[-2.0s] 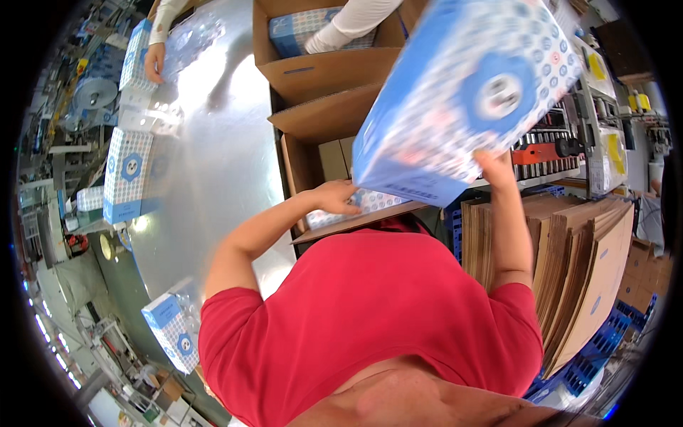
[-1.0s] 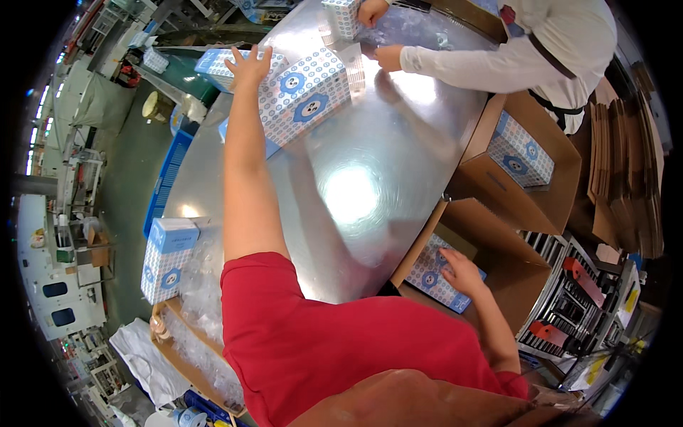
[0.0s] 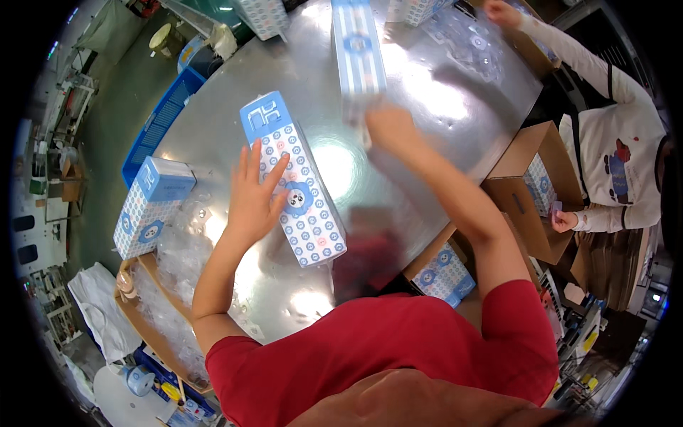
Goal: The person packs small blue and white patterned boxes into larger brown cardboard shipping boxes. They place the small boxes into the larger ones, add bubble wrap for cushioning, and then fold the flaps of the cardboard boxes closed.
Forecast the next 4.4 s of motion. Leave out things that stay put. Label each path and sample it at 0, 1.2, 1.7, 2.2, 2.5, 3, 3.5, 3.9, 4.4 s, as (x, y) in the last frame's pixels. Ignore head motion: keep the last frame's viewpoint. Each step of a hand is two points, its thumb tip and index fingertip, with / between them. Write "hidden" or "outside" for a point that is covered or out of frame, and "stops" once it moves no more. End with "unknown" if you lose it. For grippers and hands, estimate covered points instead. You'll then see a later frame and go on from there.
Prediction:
blue and white patterned box: (293, 181) (508, 244) (473, 281) (448, 303) stops
blue and white patterned box: (359, 53) (530, 346) (517, 309) (453, 248) (462, 252) stops
bunch of clear plastic hooks: hidden hidden hidden hidden hidden (180, 248) (386, 254) (461, 258) (366, 271)
left hand: (284, 191)/(287, 159) (456, 267)/(490, 211) (451, 281)/(448, 267) (349, 270)/(350, 250) (220, 266)/(188, 254) (188, 249)/(187, 244) (381, 237)/(386, 229) (441, 241)/(443, 232) (364, 259)/(365, 250)
right hand: (369, 128)/(366, 128) (526, 351)/(527, 332) (491, 328)/(519, 311) (452, 259)/(448, 232) (455, 260)/(457, 238) (462, 281)/(463, 266) (437, 252)/(432, 228) (477, 257)/(477, 250) (432, 250)/(436, 230)

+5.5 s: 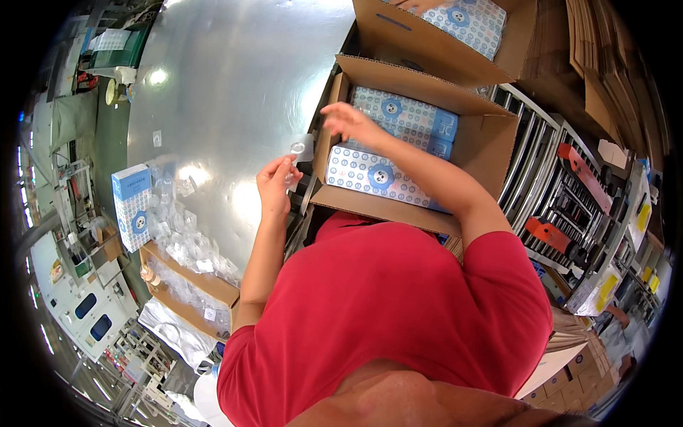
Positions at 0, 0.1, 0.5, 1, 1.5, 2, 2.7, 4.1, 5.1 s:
blue and white patterned box: (110, 41) (110, 41) (110, 41) (110, 41) (110, 41) (110, 41) (223, 97) (224, 123) (255, 153)
blue and white patterned box: hidden hidden hidden hidden hidden hidden (56, 93) (56, 93) (201, 103)
bunch of clear plastic hooks: (299, 155) (308, 147) (380, 105) hidden hidden hidden hidden hidden hidden
left hand: (288, 160)/(294, 156) (300, 155)/(306, 153) (209, 180)/(207, 174) (185, 219)/(180, 215) (175, 222)/(163, 224) (178, 31)/(165, 26) (263, 159)/(258, 120) (208, 56)/(192, 37) (230, 98)/(223, 55)
right hand: (326, 128)/(325, 125) (318, 149)/(317, 141) (386, 102)/(380, 92) (384, 135)/(379, 125) (375, 126)/(359, 109) (386, 129)/(379, 116) (284, 107)/(235, 89) (281, 120)/(241, 90) (285, 137)/(247, 125)

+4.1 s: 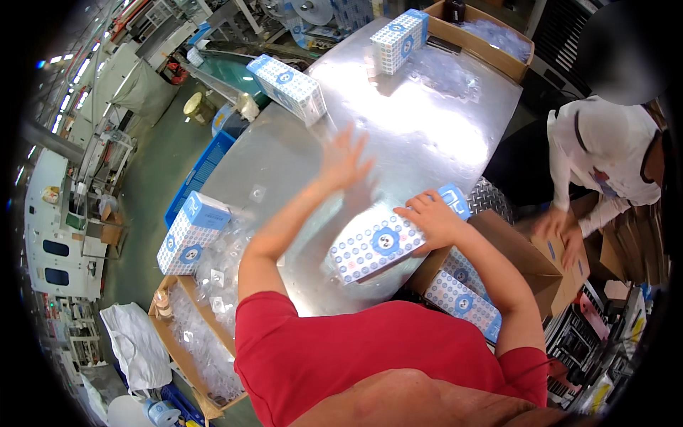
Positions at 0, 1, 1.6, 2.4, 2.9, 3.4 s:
brown cardboard shipping box: (489, 272) (489, 272) (489, 272) (489, 272) (500, 303) (514, 307)
blue and white patterned box: (395, 235) (412, 269) (563, 336) (494, 264) (507, 273) (507, 273)
blue and white patterned box: (286, 89) (376, 204) (545, 273) (483, 290) stops
left hand: (369, 160)/(363, 133) (376, 209)/(388, 170) (487, 270)/(516, 242) (458, 257)/(468, 235) (452, 251)/(448, 243) (477, 311)/(501, 297)
right hand: (418, 249)/(398, 211) (425, 264)/(408, 245) (559, 356)/(559, 335) (514, 293)/(532, 271) (502, 328)/(525, 302) (499, 366)/(514, 332)

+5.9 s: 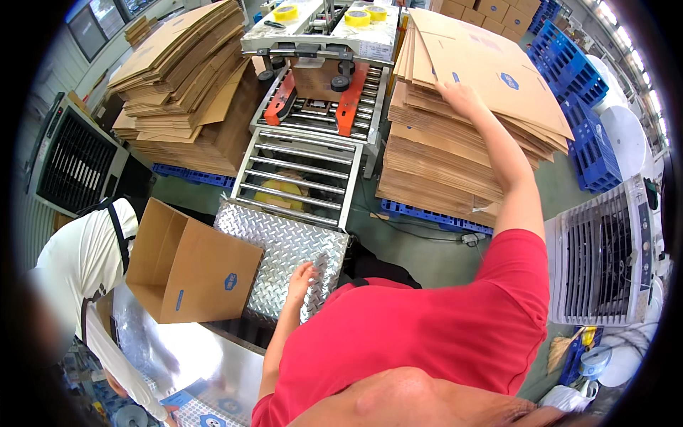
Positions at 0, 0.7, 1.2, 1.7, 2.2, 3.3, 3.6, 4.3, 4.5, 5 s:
brown cardboard shipping box: (486, 73) (234, 197) (283, 227) (242, 284) (239, 304) (274, 226) (281, 261) (246, 312) stops
blue and white patterned box: hidden hidden hidden outside outside outside outside outside outside (247, 391)
left hand: (309, 267)/(312, 263) (190, 322)/(181, 309) (235, 333)/(228, 323) (259, 363)/(254, 358) (240, 351)/(209, 351) (310, 250)/(290, 234) (274, 336)/(253, 337) (215, 426)/outside outside/(198, 426) (183, 417)/(175, 411)
right hand: (438, 97)/(436, 88) (325, 230)/(315, 208) (297, 229)/(271, 217) (284, 326)/(269, 327) (186, 267)/(186, 247) (297, 223)/(275, 196) (302, 205)/(277, 187) (281, 255)/(260, 235) (257, 249)/(233, 231) (251, 381)/(255, 400)

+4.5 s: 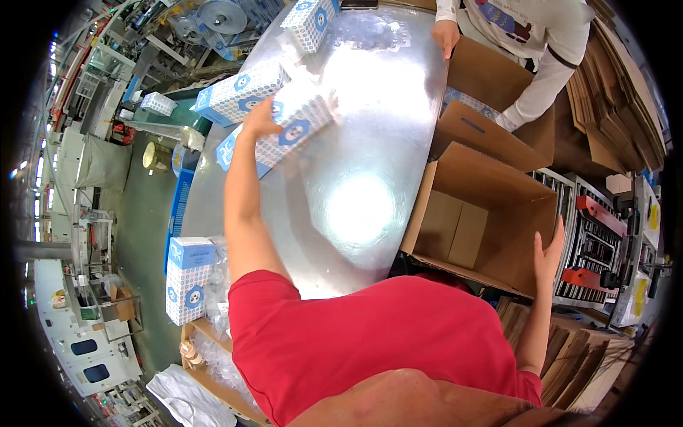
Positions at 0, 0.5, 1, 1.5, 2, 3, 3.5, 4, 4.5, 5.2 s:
blue and white patterned box: (280, 128) (387, 204) (381, 197) (381, 212) (460, 173) (502, 222) (453, 238) (437, 238) (437, 238) hidden
blue and white patterned box: (241, 94) (243, 95) (289, 129) (320, 145) (310, 175) (455, 257) hidden hidden hidden (495, 260)
blue and white patterned box: (158, 104) (158, 104) (158, 104) (158, 104) (158, 104) (158, 104) (275, 106) (295, 119) (373, 226) (576, 268)
blue and white patterned box: hidden hidden hidden (165, 112) (165, 112) (165, 112) (165, 112) (223, 111) (323, 185) (534, 223)
left hand: (286, 136)/(279, 103) (288, 83)/(295, 73) (288, 130)/(284, 138) (291, 144)/(293, 152) (319, 169)/(303, 128) (441, 268)/(440, 246) (283, 108)/(251, 96) (244, 111)/(220, 98) (307, 226)/(299, 181) (458, 234)/(485, 198)
right hand: (536, 235)/(556, 215) (391, 204)/(364, 206) (402, 202)/(363, 183) (398, 215)/(363, 198) (506, 203)/(511, 158) (499, 235)/(489, 204) (438, 228)/(435, 220) (337, 153)/(331, 107) (386, 239)/(349, 228) (575, 283)/(571, 264)

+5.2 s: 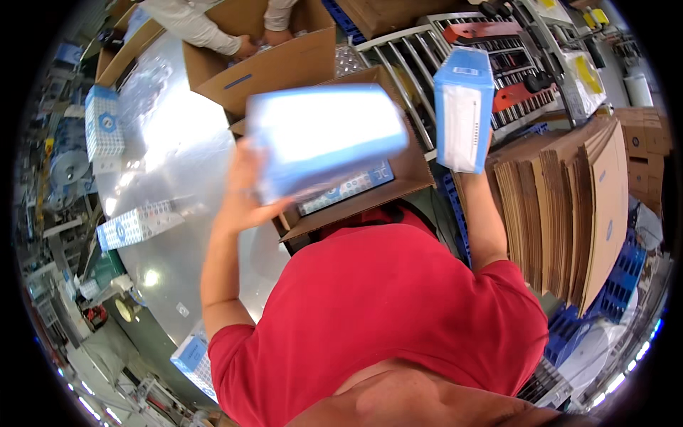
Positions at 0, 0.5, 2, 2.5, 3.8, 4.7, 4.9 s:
blue and white patterned box: (464, 110) (328, 140) (321, 138) stops
blue and white patterned box: (326, 139) (335, 191) (342, 187) stops
clear plastic hook: hidden hidden (234, 322) (236, 294) hidden hidden hidden
clear plastic hook: hidden hidden (219, 308) (219, 308) (207, 272) hidden hidden
left hand: (289, 202)/(278, 153) (300, 183)/(315, 179) (247, 322)/(229, 317) (235, 301)/(237, 299) (218, 269)/(205, 274) (316, 169)/(318, 165) (309, 184)/(312, 175)
right hand: (486, 119)/(465, 104) (352, 137)/(317, 134) (321, 145)/(308, 141) (336, 145)/(326, 138) (351, 143)/(336, 136) (394, 134)/(382, 118) (392, 132)/(382, 117)

